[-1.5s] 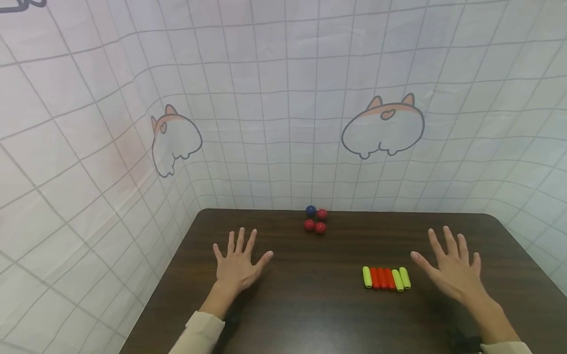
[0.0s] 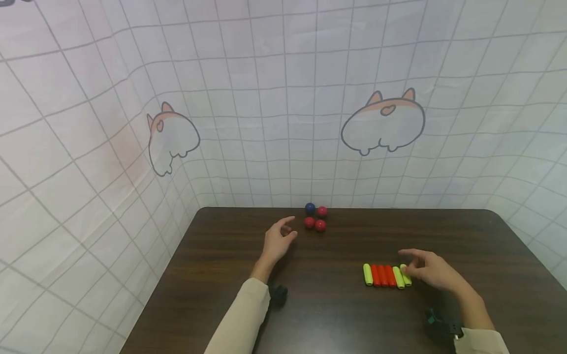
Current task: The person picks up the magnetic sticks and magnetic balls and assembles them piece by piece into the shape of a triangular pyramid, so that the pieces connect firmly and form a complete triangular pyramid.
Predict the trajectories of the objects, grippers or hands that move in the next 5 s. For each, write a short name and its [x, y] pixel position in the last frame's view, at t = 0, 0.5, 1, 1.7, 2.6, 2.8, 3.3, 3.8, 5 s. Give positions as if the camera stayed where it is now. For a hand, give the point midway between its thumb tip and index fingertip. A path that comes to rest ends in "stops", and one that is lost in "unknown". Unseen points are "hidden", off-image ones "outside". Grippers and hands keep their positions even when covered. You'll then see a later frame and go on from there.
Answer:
red magnetic ball: [309, 222] [309, 222] [309, 222] [309, 223] [300, 227] [303, 230] [309, 241] [316, 249] [303, 252]
yellow magnetic stick: [406, 275] [412, 271] [412, 268] [416, 265] [396, 252] [383, 251] [346, 250] [332, 250] [318, 252]
left hand: [294, 223] [306, 220] [310, 219] [310, 219] [301, 224] [302, 228] [310, 239] [316, 246] [307, 249]
right hand: [394, 259] [399, 257] [404, 263] [409, 261] [388, 249] [375, 248] [341, 248] [329, 248] [331, 248]

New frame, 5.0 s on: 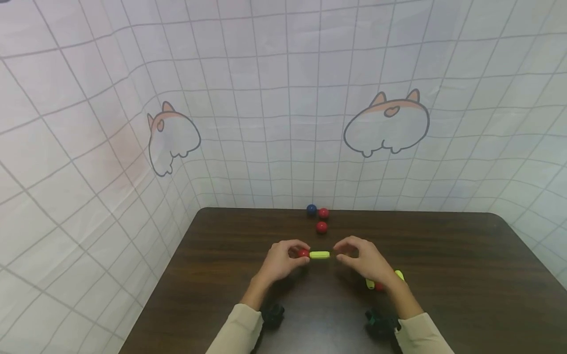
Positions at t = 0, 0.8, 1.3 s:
red magnetic ball: [304, 255] [291, 253] [290, 254]
yellow magnetic stick: [319, 255] [306, 253] [304, 252]
left hand: [308, 251] [295, 251] [294, 251]
right hand: [333, 251] [344, 244] [333, 232]

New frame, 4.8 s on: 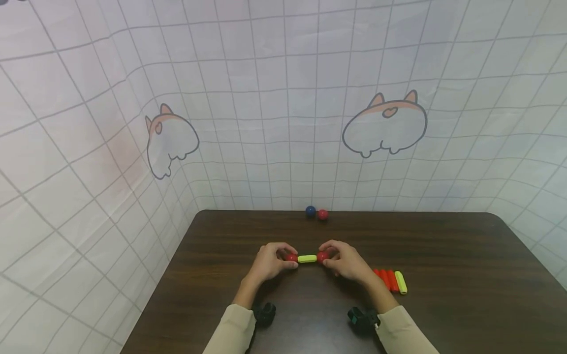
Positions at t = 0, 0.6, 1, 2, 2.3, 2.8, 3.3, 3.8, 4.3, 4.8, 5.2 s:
red magnetic ball: [291, 259] [292, 260] [291, 274] stops
red magnetic ball: [322, 257] [322, 254] [314, 254] [308, 250] stops
yellow magnetic stick: [400, 282] [400, 282] [400, 282] [400, 282] [400, 282] [402, 281] [406, 273] [406, 270] [394, 263] [360, 266] [330, 260]
right hand: [319, 253] [320, 251] [316, 250] [374, 238] [389, 256] [391, 268] [397, 269] [398, 265] [387, 257] [354, 261] [327, 256]

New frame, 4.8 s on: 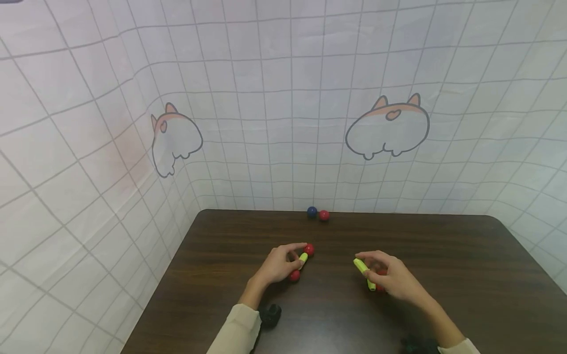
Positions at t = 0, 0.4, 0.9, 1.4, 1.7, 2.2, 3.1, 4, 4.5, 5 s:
red magnetic ball: [294, 275] [294, 275] [294, 275] [294, 276] [295, 276] [296, 278] [316, 292] [309, 283] stops
yellow magnetic stick: [302, 261] [302, 259] [302, 260] [303, 259] [303, 260] [303, 261] [310, 276] [301, 269] stops
red magnetic ball: [309, 250] [309, 250] [309, 250] [309, 250] [309, 250] [308, 251] [304, 262] [295, 255] stops
yellow magnetic stick: [361, 266] [332, 260] [319, 259] [316, 259] [315, 259] [316, 261] [318, 266] [309, 257] stops
right hand: [356, 262] [329, 257] [316, 255] [315, 257] [315, 257] [315, 259] [319, 258] [338, 239] [336, 226] [324, 215]

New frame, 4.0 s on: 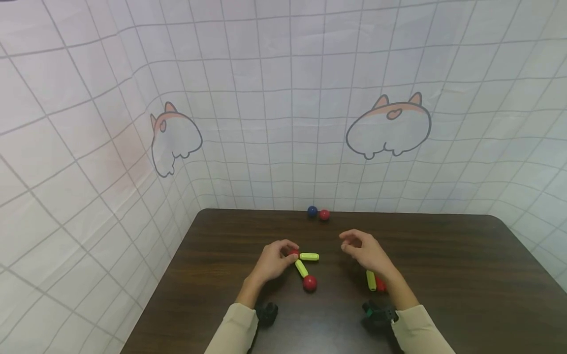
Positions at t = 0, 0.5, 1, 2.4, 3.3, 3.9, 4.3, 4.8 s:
red magnetic ball: [324, 214] [324, 214] [324, 214] [336, 231] [334, 245] [326, 252] stops
right hand: [338, 239] [336, 226] [324, 215] [330, 230] [328, 244] [320, 249] stops

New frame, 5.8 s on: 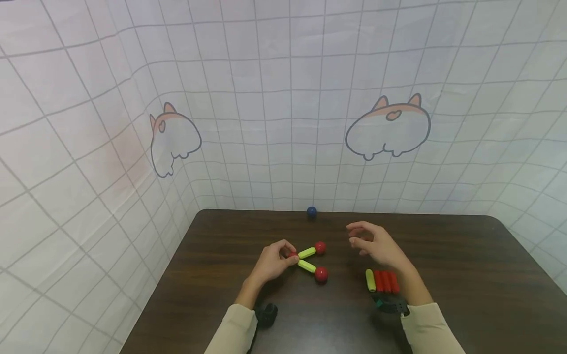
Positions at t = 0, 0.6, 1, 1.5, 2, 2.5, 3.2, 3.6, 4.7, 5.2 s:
red magnetic stick: [394, 282] [394, 282] [394, 282] [396, 281] [398, 278] [399, 273] [390, 266] [372, 259] [320, 254] [320, 257]
right hand: [346, 233] [384, 253] [385, 265] [386, 267] [387, 271] [388, 264] [381, 258] [364, 253] [315, 244] [315, 248]

